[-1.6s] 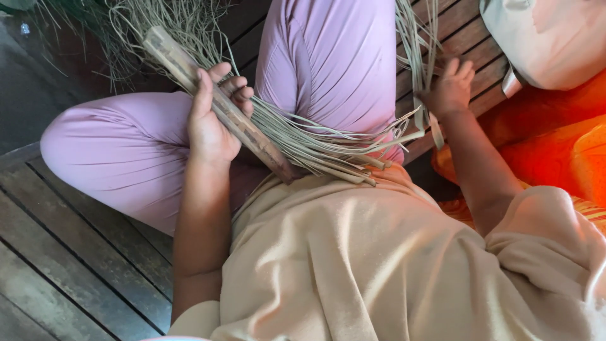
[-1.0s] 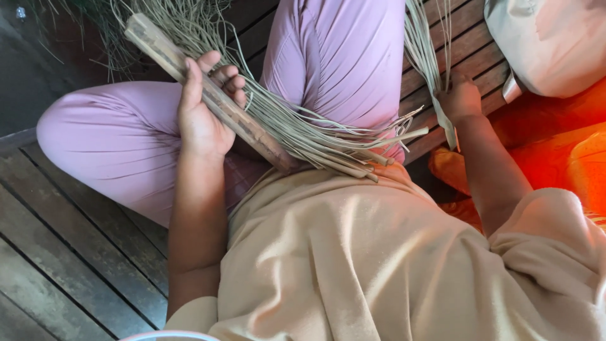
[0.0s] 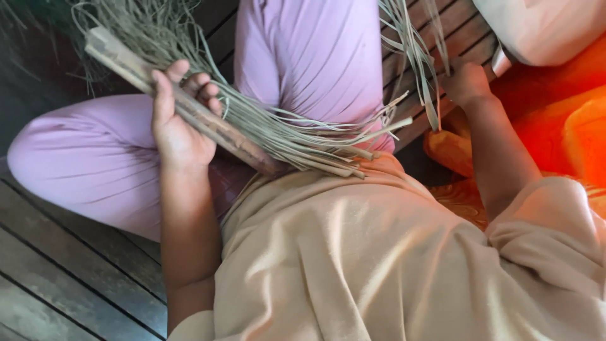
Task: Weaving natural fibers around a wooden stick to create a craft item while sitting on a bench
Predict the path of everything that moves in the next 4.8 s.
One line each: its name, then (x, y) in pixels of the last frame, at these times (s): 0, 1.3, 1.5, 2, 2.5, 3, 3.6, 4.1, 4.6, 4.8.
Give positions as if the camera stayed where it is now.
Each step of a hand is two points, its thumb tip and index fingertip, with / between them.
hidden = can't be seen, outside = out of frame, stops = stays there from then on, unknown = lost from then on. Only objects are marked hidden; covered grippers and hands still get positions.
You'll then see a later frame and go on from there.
flat wooden stick: (182, 102) (184, 103) (184, 106) (182, 106) (179, 106) (179, 106) (168, 104) (150, 105) (120, 80) (53, 76)
small bundle of pale flattened fibers: (415, 47) (408, 28) (405, 33) (406, 44) (411, 51) (405, 44) (422, 61) (428, 61) (395, 72) (395, 72)
left hand: (156, 76)/(184, 65) (159, 75)/(185, 65) (156, 77)/(184, 67) (154, 77)/(181, 67) (153, 78)/(180, 68) (152, 77)/(180, 67) (135, 75)/(162, 64) (111, 80)/(138, 64) (47, 69)/(91, 50) (52, 80)/(69, 50)
right hand: (440, 72)/(440, 73) (389, 77)/(401, 68) (417, 72)/(420, 67) (443, 77)/(443, 75) (464, 93)/(468, 82) (397, 50)/(435, 25) (444, 106)/(449, 92) (426, 112)/(453, 94) (307, 36)/(296, 3) (182, 93)/(186, 81)

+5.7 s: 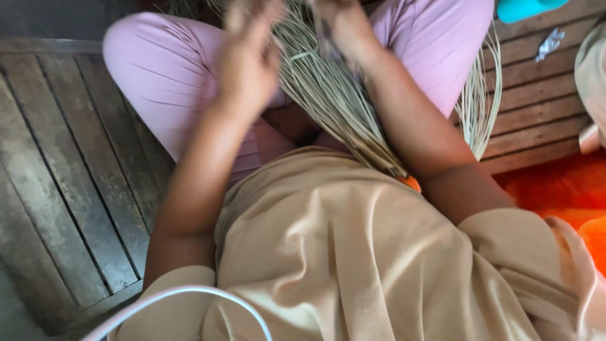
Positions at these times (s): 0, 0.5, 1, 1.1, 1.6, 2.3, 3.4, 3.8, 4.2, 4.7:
flat wooden stick: (317, 8) (307, 17) outside outside outside outside outside outside outside outside
few long dried fiber strands: hidden hidden (304, 103) (258, 39) outside (295, 67) outside (286, 9) outside outside
single dried fiber strand: hidden hidden hidden hidden (221, 75) (240, 80) (270, 143) stops
left hand: (275, 48)/(283, 16) (357, 153)/(353, 130) (315, 130)/(307, 120) (282, 120)/(269, 92) (290, 103)/(285, 74) (297, 107)/(262, 48) (251, 79)/(241, 51) (283, 88)/(265, 47) (158, 0)/outside (276, 25)/outside
right hand: (312, 1)/(320, 19) (302, 7)/(294, 17) outside outside (308, 42)/(307, 29) (289, 77)/(296, 56) (326, 22)/(333, 6) (288, 68)/(296, 52) (294, 77)/(301, 61) (331, 24)/(321, 42)

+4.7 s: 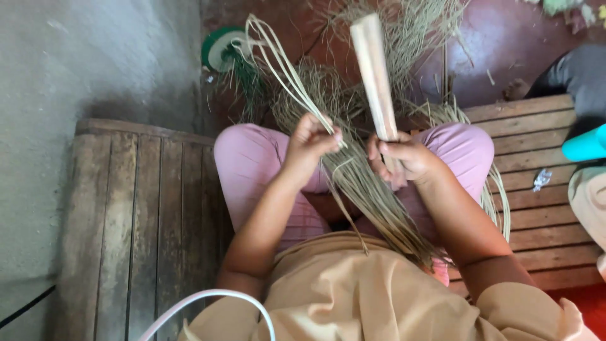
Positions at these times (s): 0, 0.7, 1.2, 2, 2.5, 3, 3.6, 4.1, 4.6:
flat wooden stick: (379, 99) (355, 87) (349, 89) (341, 89) (349, 85) (331, 104) (320, 97) (366, 64) (314, 111)
few long dried fiber strands: (292, 78) (319, 82) (312, 81) (296, 93) (300, 93) (361, 109) (371, 109) (351, 136) (372, 114)
left hand: (341, 137)/(331, 122) (358, 156)/(352, 151) (344, 147)/(341, 144) (342, 136)/(342, 132) (328, 121)/(330, 120) (339, 154)/(337, 151) (338, 164)/(334, 168) (334, 173)/(330, 178) (337, 165)/(331, 169)
right hand: (378, 141)/(368, 151) (347, 127)/(348, 126) (341, 137)/(339, 128) (347, 124)/(344, 120) (345, 119)/(343, 119) (331, 133)/(342, 127) (322, 130)/(335, 122) (348, 101)/(361, 98) (321, 140)/(334, 133)

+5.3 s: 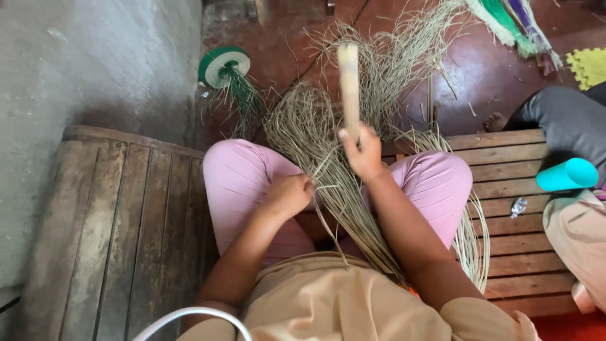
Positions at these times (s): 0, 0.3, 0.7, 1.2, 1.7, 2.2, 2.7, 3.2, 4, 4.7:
flat wooden stick: (351, 99) (306, 135) (351, 95) (299, 143) (310, 120) (339, 95) (309, 134) (339, 98) (308, 128) (341, 101)
few long dried fiber strands: (331, 153) (354, 137) (338, 167) (353, 149) (360, 138) (338, 164) (359, 143) (338, 168) (354, 148) (326, 165)
left hand: (315, 186)/(313, 189) (324, 178)/(322, 180) (322, 213)/(321, 212) (321, 187)/(316, 190) (324, 186)/(319, 189) (317, 209)/(316, 207) (323, 183)/(321, 184) (321, 207)/(318, 210) (322, 187)/(316, 191) (310, 199)/(307, 202)
right hand: (334, 135)/(340, 134) (313, 162)/(320, 152) (336, 127)/(350, 125) (309, 169)/(318, 166) (312, 150)/(324, 148) (333, 126)/(347, 126) (312, 163)/(326, 162) (333, 130)/(347, 134) (309, 158)/(320, 154) (325, 136)/(335, 133)

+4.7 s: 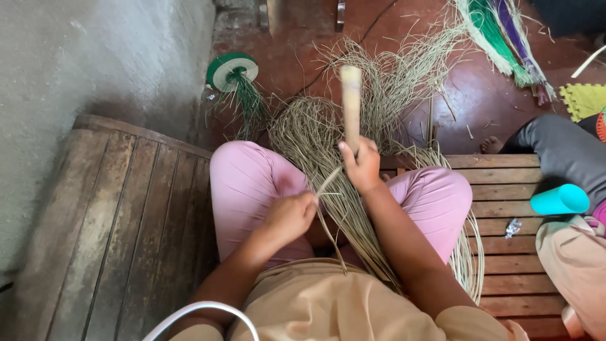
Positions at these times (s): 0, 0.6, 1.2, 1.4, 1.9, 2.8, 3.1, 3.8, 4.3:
flat wooden stick: (352, 114) (327, 133) (346, 121) (312, 150) (335, 122) (399, 112) (339, 133) (357, 126) (348, 118)
few long dried fiber strands: (333, 174) (360, 156) (323, 177) (358, 162) (334, 182) (291, 97) (258, 137) (282, 152) (322, 171)
left hand: (317, 206)/(313, 209) (330, 196)/(325, 197) (311, 204)/(307, 207) (323, 197)/(317, 200) (325, 214)/(320, 216) (283, 171)/(287, 163) (325, 170)/(321, 157) (338, 164)/(337, 156) (328, 175)/(322, 179)
right hand: (334, 146)/(343, 144) (321, 157)/(332, 156) (326, 156)/(333, 157) (313, 176)/(324, 175) (326, 151)/(340, 152) (367, 142)/(369, 145) (324, 155)/(323, 167) (341, 155)/(350, 163) (344, 149)/(354, 149)

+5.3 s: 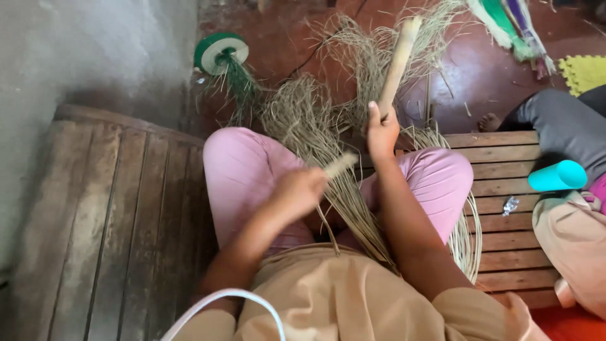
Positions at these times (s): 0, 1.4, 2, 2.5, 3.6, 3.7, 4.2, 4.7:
flat wooden stick: (395, 74) (309, 126) (327, 102) (302, 117) (348, 106) (316, 125) (336, 97) (336, 109)
few long dried fiber strands: (327, 172) (273, 175) (276, 174) (268, 170) (268, 169) (267, 170) (274, 171) (327, 176)
left hand: (328, 187)/(325, 191) (319, 175)/(313, 179) (328, 175)/(322, 180) (312, 171)/(307, 176) (312, 173)/(308, 177) (320, 174)/(313, 179) (326, 176)/(322, 180) (327, 179)/(336, 176)
right hand: (370, 105)/(372, 110) (311, 155)/(322, 156) (324, 133)/(331, 134) (311, 148)/(313, 149) (331, 139)/(327, 143) (315, 156)/(321, 155) (326, 131)/(335, 131) (329, 136)/(324, 141)

